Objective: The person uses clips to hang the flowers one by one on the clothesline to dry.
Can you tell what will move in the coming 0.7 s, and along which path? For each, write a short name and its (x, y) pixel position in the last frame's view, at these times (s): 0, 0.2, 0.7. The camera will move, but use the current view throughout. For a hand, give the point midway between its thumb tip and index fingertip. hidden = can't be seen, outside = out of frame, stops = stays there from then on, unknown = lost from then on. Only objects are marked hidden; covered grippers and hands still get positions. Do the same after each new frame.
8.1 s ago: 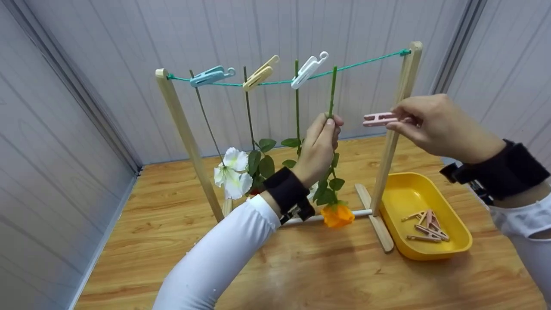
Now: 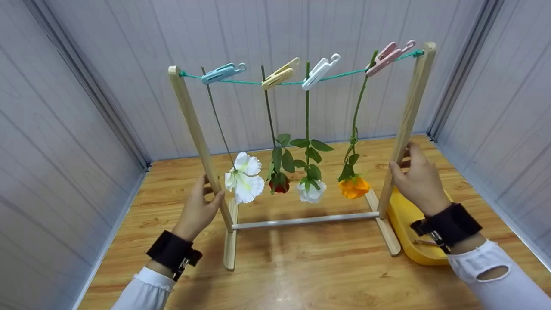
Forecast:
right hand: (393, 151) (392, 160) (388, 166)

